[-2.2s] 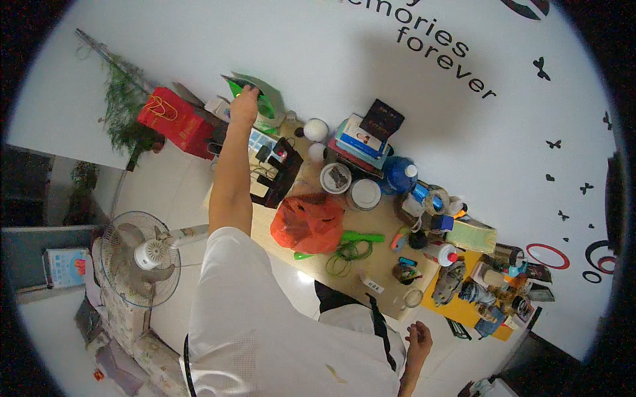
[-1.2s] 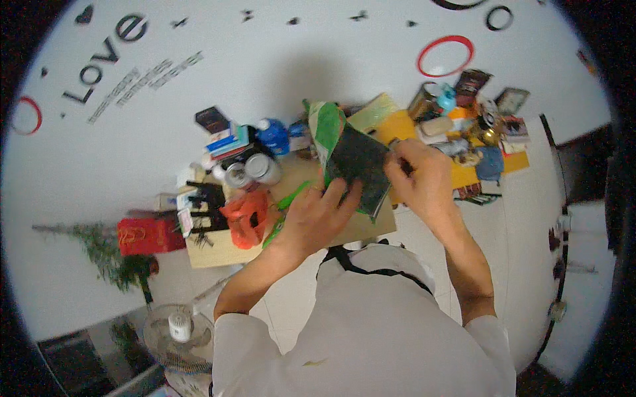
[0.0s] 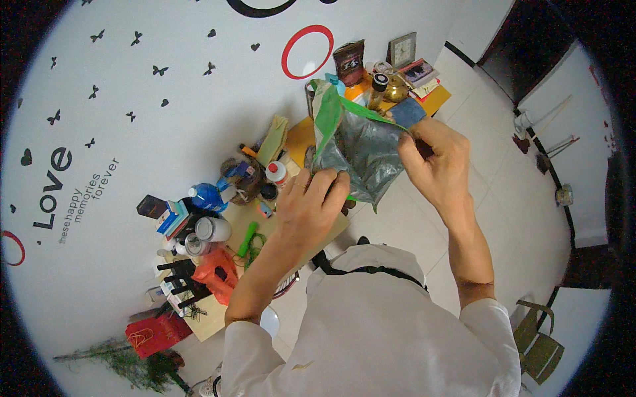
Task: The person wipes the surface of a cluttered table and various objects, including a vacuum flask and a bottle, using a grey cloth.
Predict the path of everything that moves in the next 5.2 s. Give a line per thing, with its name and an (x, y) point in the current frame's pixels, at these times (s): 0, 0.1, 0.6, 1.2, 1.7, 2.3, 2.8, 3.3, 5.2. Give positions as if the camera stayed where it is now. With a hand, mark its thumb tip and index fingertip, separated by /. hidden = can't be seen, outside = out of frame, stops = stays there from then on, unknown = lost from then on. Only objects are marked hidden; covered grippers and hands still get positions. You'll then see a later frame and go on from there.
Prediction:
green foil-lined pouch: (356, 144) (354, 147) (366, 130) (178, 257) (117, 292) (136, 270) (140, 258) stops
grey cloth: (321, 165) (321, 165) (321, 165) (321, 165) (321, 165) (321, 165) (321, 165) (321, 165) (309, 145)
left hand: (334, 191)/(342, 177) (330, 191)/(343, 176) (356, 208)/(314, 171) (224, 261)/(211, 254) (138, 290)/(138, 293) (161, 261)/(157, 268) (149, 278)/(147, 278) (203, 266)/(201, 261) (325, 196)/(323, 189)
right hand: (404, 137)/(415, 143) (394, 139)/(406, 146) (404, 99)/(391, 103) (279, 171)/(277, 172) (309, 163)/(308, 168) (340, 175)/(340, 177) (329, 202)/(330, 202) (319, 234)/(324, 232) (313, 162)/(305, 149)

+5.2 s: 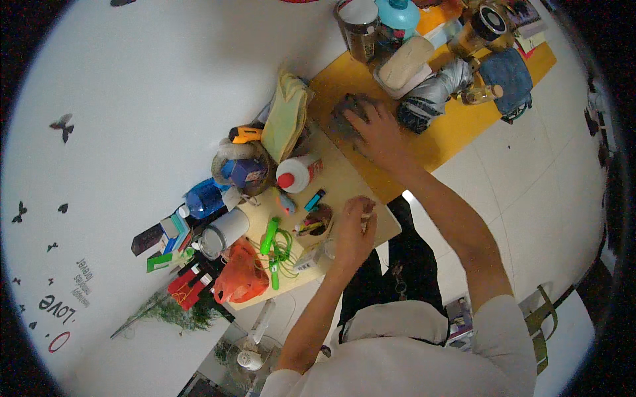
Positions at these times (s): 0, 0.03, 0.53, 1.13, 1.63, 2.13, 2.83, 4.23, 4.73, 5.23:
grey cloth: (352, 115) (347, 110) (345, 104) (340, 110) (345, 106) (339, 88) (347, 108) (346, 86) (346, 90) (344, 91)
left hand: (373, 215)/(371, 202) (373, 218)/(372, 205) (376, 203)/(367, 180) (391, 203)/(365, 165) (391, 202)/(368, 162) stops
right hand: (357, 138)/(346, 114) (351, 130)/(339, 106) (331, 107)/(325, 91) (331, 115)/(321, 100) (337, 103)/(326, 91) (338, 83)/(339, 61) (343, 109)/(343, 85) (342, 79)/(345, 67) (342, 87)/(347, 67) (345, 92)/(342, 70)

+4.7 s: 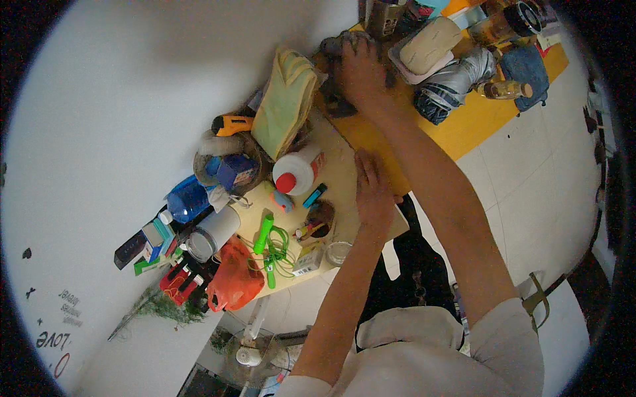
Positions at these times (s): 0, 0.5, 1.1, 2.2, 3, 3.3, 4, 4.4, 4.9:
grey cloth: (348, 71) (345, 73) (334, 105) (370, 131) (347, 67) (353, 81) (339, 84) (364, 127) (485, 209)
left hand: (397, 196)/(373, 155) (397, 197)/(375, 155) (389, 197)/(370, 156) (393, 201)/(365, 166) (390, 197)/(362, 157) (394, 197)/(364, 156) (393, 198)/(362, 156) (391, 195)/(360, 172) (390, 191)/(360, 169)
right hand: (342, 68)/(348, 45) (345, 74)/(342, 49) (327, 108)/(316, 99) (367, 148)/(351, 143) (340, 58)/(341, 37) (347, 74)/(349, 51) (331, 87)/(329, 57) (366, 151)/(348, 135) (487, 208)/(488, 186)

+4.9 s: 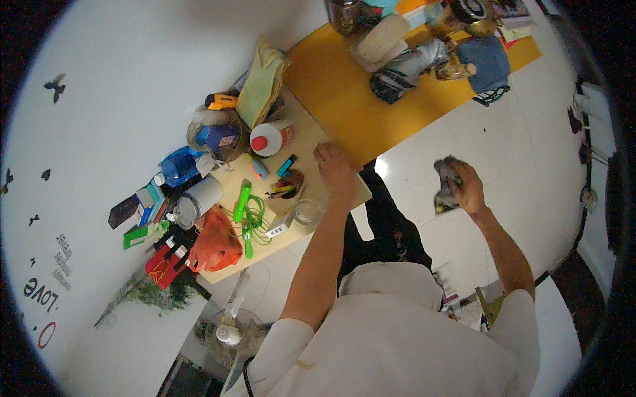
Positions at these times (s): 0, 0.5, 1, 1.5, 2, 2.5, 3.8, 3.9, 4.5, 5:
grey cloth: (447, 184) (417, 115) (361, 160) (350, 132) (328, 103) (318, 51) (324, 80) (327, 82) (383, 162) (416, 203)
left hand: (358, 165)/(331, 143) (346, 171)/(331, 146) (341, 171)/(332, 145) (342, 164)/(336, 147) (343, 167)/(336, 145) (342, 166)/(339, 145) (346, 163)/(338, 142) (346, 162)/(339, 141) (355, 219)/(347, 205) (338, 220)/(337, 209)
right hand: (450, 183)/(449, 162) (408, 132)/(423, 103) (371, 175)/(360, 155) (355, 154)/(353, 122) (326, 121)/(325, 98) (318, 72)/(303, 53) (325, 85)/(304, 69) (338, 99)/(317, 84) (389, 182)/(376, 171) (425, 212)/(425, 191)

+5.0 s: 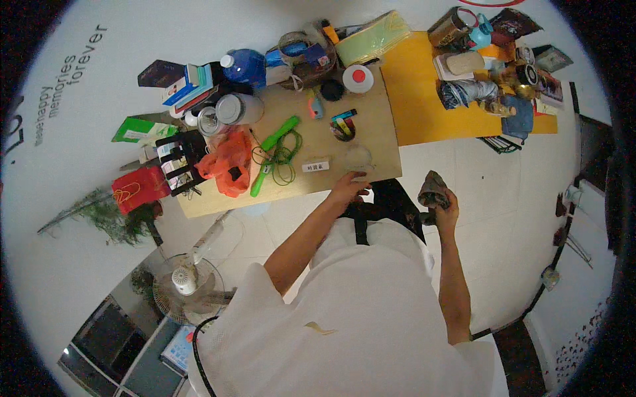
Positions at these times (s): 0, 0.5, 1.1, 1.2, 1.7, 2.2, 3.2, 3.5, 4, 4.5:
grey cloth: (432, 195) (409, 165) (422, 155) (424, 158) (411, 162) (443, 126) (436, 147) (438, 162) (425, 144) (432, 155)
clear glass jar: (357, 159) (357, 159) (366, 157) (360, 158) (380, 163) (425, 159) (433, 178) (415, 167) (420, 172) (373, 152)
left hand: (367, 183)/(365, 176) (376, 163)/(380, 163) (380, 169)/(351, 149) (375, 167)/(345, 146) (390, 168)/(371, 140) (428, 161)/(415, 128) (435, 179)/(434, 149) (422, 174)/(409, 143) (422, 177)/(402, 146) (383, 154)/(358, 134)
right hand: (437, 204)/(443, 186) (418, 175)/(418, 150) (424, 159)/(424, 139) (429, 162)/(429, 141) (409, 167)/(415, 147) (433, 142)/(449, 116) (433, 158)/(444, 136) (435, 176)/(440, 156) (424, 153)/(422, 142) (430, 160)/(434, 146)

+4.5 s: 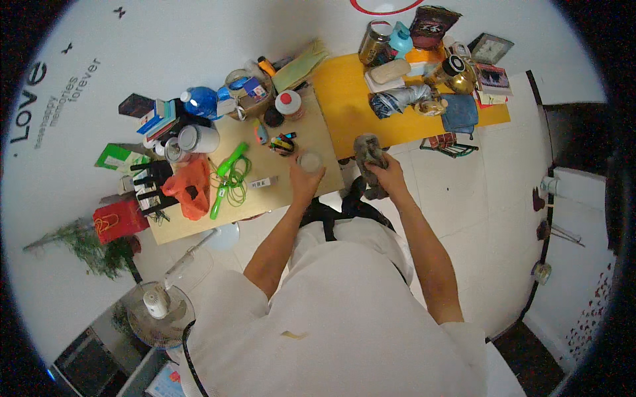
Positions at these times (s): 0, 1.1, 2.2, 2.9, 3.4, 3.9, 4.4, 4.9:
grey cloth: (371, 162) (340, 87) (355, 150) (346, 141) (344, 146) (344, 145) (345, 145) (330, 147)
clear glass jar: (309, 163) (305, 176) (304, 171) stops
small bottle of yellow liquid: (431, 106) (431, 106) (431, 106) (431, 106) (422, 117) (335, 75) (320, 60) (326, 61)
left hand: (324, 167)/(300, 152) (317, 195)/(291, 180) (338, 204)/(338, 195) (352, 143)/(345, 129) (354, 150)/(347, 137) stops
right hand: (367, 165)/(372, 154) (324, 100)/(325, 81) (345, 154)/(348, 140) (431, 122)/(443, 119) (429, 115)/(434, 114) (342, 72)/(345, 67) (321, 56)/(321, 51) (349, 114)/(351, 106)

